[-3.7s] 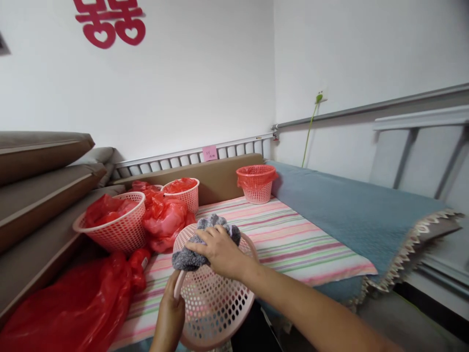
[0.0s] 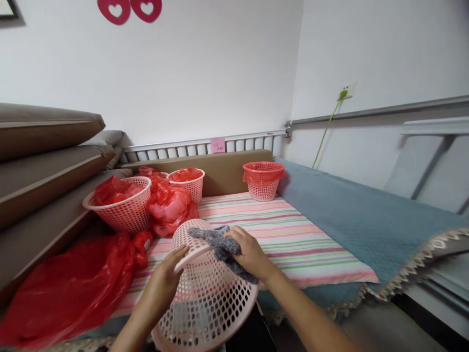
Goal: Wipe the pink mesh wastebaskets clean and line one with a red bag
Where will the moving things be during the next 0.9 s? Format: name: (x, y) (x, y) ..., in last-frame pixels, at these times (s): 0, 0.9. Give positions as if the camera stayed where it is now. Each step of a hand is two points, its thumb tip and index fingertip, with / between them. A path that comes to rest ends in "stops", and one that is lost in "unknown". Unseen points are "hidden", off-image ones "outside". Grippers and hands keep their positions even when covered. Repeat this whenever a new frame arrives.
pink mesh wastebasket: (203, 288) (202, 300)
gray cleaning cloth: (222, 246) (199, 238)
left hand: (180, 265)/(187, 248) (186, 245)/(193, 237)
right hand: (231, 250)/(223, 242) (198, 238)/(199, 231)

